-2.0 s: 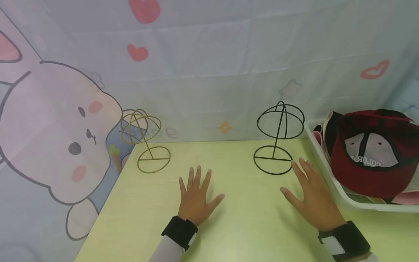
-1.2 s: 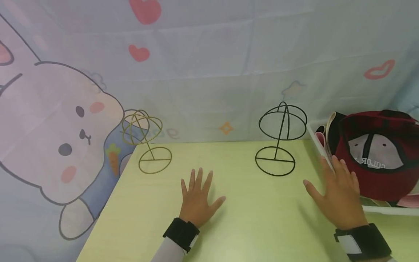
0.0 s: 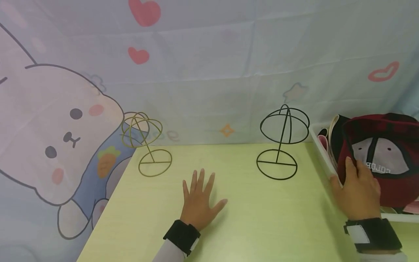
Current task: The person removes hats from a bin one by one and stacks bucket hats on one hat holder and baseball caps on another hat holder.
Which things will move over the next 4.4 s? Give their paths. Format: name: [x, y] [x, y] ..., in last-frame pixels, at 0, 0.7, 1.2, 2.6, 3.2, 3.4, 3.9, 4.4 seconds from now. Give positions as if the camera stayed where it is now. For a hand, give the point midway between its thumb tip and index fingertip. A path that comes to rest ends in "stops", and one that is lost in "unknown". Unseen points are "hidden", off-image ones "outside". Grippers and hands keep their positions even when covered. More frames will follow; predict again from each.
red Colorado baseball cap: [382, 156] [381, 157] [384, 157] [389, 146] [383, 138] [381, 137] [365, 134] [355, 127]
right hand: [336, 163] [338, 163] [348, 162] [371, 154] [369, 151] [369, 151] stops

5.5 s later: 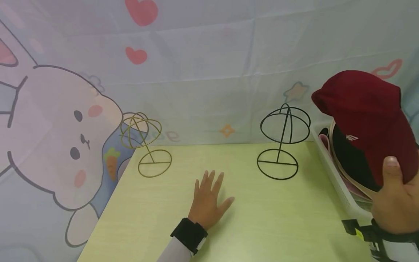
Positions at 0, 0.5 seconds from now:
right hand: [393, 151] [406, 154]

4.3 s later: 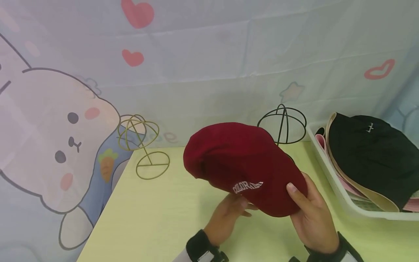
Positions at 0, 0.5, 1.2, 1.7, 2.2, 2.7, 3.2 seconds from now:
red Colorado baseball cap: [244, 164] [245, 161] [246, 160] [247, 158] [248, 157] [251, 153] [253, 145]
left hand: [253, 191] [249, 190] [249, 191] [249, 192] [247, 190] [247, 186] [247, 180]

